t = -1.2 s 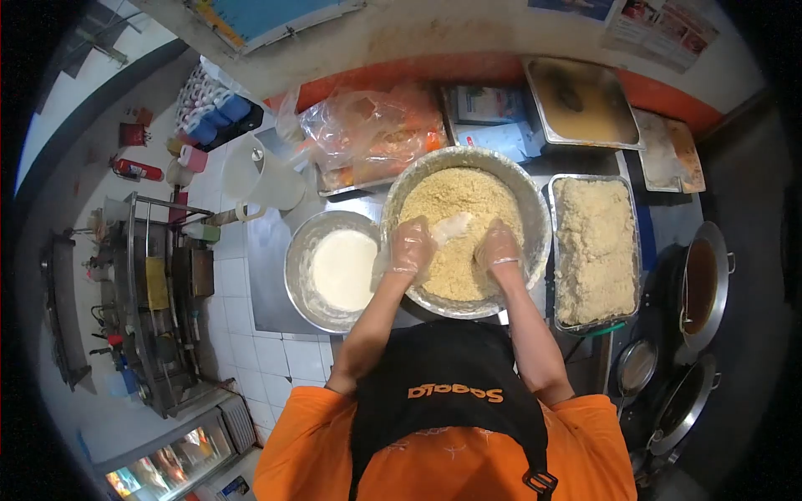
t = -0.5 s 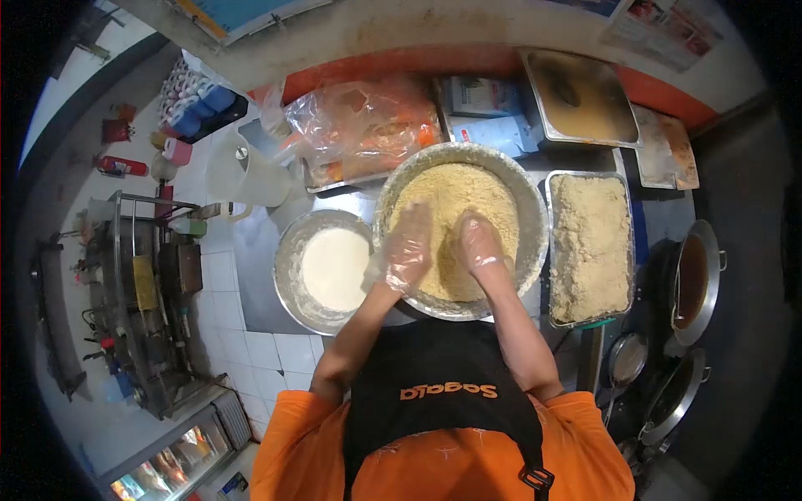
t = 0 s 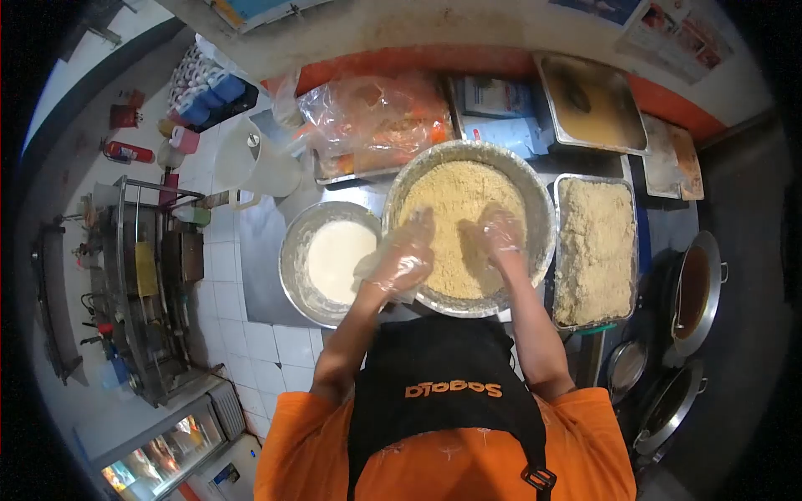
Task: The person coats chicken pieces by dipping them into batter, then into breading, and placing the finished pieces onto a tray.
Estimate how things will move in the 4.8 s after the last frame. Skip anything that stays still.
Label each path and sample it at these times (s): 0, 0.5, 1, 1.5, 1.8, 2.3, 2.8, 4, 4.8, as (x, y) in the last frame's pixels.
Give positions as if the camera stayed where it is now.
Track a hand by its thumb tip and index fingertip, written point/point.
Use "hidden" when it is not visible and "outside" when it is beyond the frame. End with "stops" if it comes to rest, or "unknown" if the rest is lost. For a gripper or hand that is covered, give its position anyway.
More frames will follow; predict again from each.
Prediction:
coated chicken piece: hidden (467, 210) (457, 230) hidden hidden hidden (467, 220) (635, 269) hidden
left hand: (428, 252)/(430, 218) (415, 239)/(414, 202) (417, 249)/(413, 214) (427, 247)/(426, 219) (430, 245)/(430, 208) (428, 248)/(439, 213) (415, 245)/(421, 196) (397, 256)/(401, 211) (406, 269)/(409, 226)
right hand: (470, 222)/(483, 217) (458, 223)/(467, 196) (466, 260)/(474, 245) (456, 267)/(472, 255) (453, 239)/(464, 218) (474, 218)/(498, 203) (455, 225)/(470, 207) (633, 266)/(635, 263) (604, 234)/(635, 241)

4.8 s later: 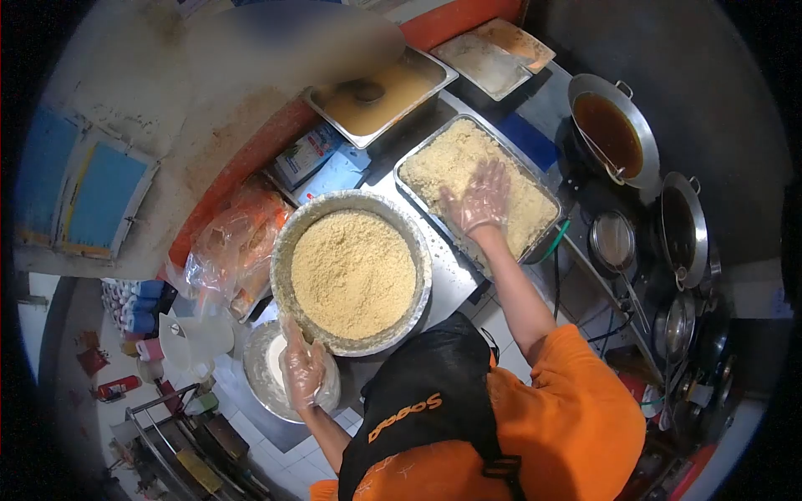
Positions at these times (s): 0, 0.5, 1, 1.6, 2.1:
left hand: (315, 346)/(291, 316) (314, 351)/(291, 325) (304, 352)/(279, 328) (309, 352)/(285, 331) (311, 334)/(296, 317)
right hand: (451, 183)/(490, 158) (545, 181)/(564, 176) (520, 262)/(519, 258) (542, 151)/(540, 146) (468, 121)/(459, 117)

